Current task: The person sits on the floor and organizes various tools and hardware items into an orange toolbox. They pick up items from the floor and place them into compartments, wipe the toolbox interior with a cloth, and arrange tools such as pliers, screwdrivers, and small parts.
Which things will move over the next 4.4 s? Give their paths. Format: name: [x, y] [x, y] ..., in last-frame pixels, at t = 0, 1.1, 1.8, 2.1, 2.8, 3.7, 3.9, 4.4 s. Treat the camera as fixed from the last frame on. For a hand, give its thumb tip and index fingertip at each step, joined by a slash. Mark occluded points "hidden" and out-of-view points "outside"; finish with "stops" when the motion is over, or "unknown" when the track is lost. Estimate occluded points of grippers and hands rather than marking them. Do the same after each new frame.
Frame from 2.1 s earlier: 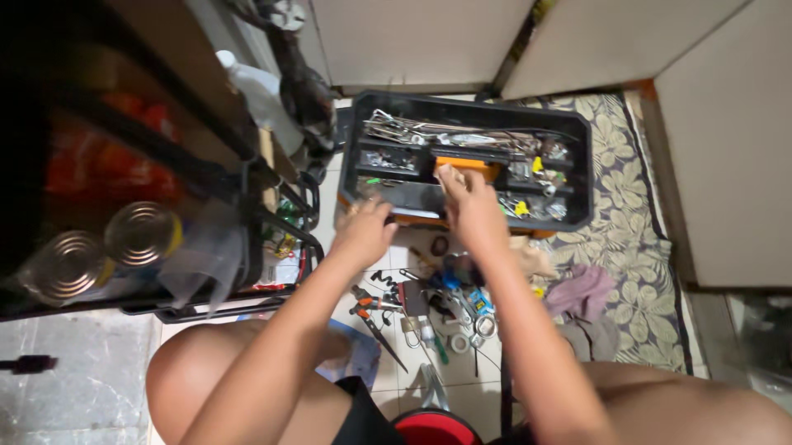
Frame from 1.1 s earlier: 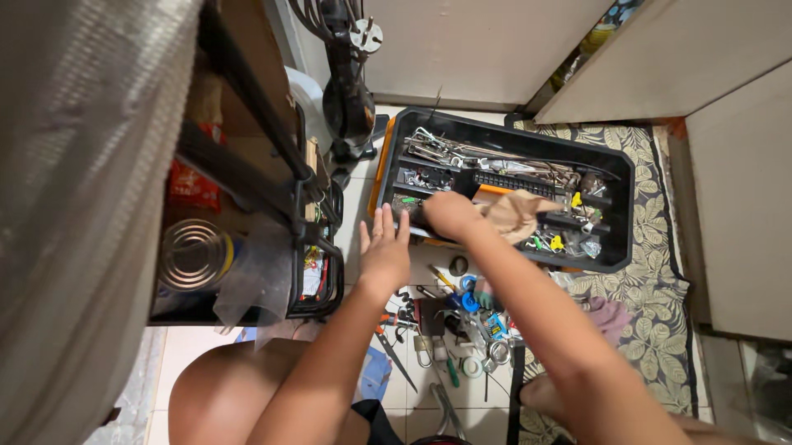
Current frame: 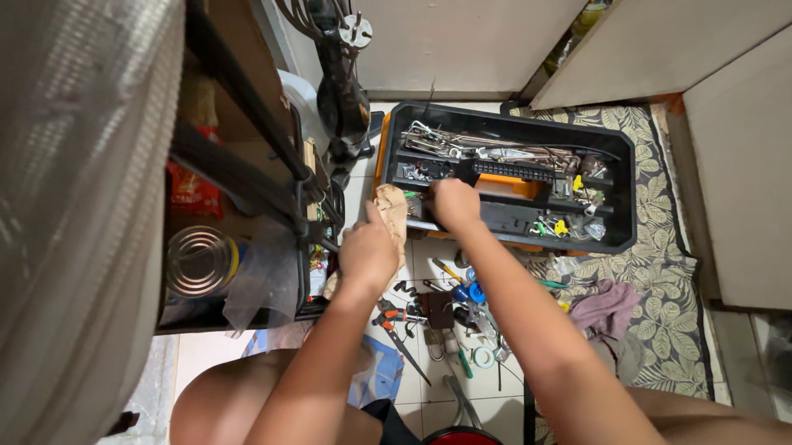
right hand: [427, 203]/[431, 198] [495, 205]/[499, 205] [423, 193]/[426, 193] [427, 194]/[426, 195] [448, 198]/[448, 197] [433, 211]/[432, 206] [409, 208]/[411, 202] [411, 214]/[410, 208]

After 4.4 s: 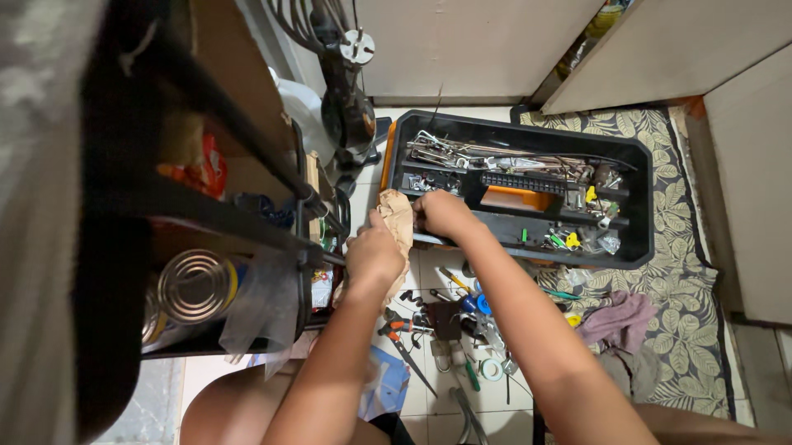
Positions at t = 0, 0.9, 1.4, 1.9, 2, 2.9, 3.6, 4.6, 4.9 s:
beige cloth: [395, 225] [395, 225] [395, 228] [423, 237] [421, 244] [512, 230] [485, 217] [478, 208] [504, 190]
left hand: [393, 250]/[369, 213] [393, 251]/[370, 215] [395, 255]/[369, 216] [433, 232]/[397, 202] [428, 235]/[392, 205] [422, 224]/[388, 191] [412, 237]/[378, 200] stops
right hand: [417, 224]/[416, 218] [423, 223]/[421, 219] [514, 222]/[516, 223] [478, 216]/[476, 207] [480, 222]/[482, 214] [474, 211]/[469, 180] [416, 213]/[414, 209] [407, 223]/[408, 212] [415, 217]/[422, 213]

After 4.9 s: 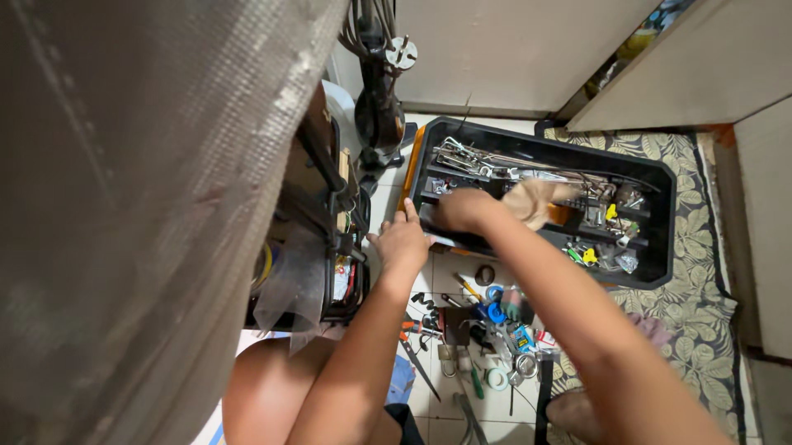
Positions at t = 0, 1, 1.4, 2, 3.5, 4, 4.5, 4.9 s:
beige cloth: [527, 204] [528, 214] [545, 248] [503, 320] [473, 220] [466, 216] [474, 222] [489, 228]
left hand: [433, 241]/[406, 200] [433, 241]/[404, 200] [435, 225]/[410, 199] [499, 297]/[512, 276] [441, 245]/[400, 197] stops
right hand: [437, 222]/[444, 219] [440, 233]/[440, 232] [483, 227]/[485, 224] [534, 274]/[521, 246] [500, 248]/[472, 209] [441, 222]/[434, 215] [455, 223]/[453, 219] [475, 227]/[473, 225]

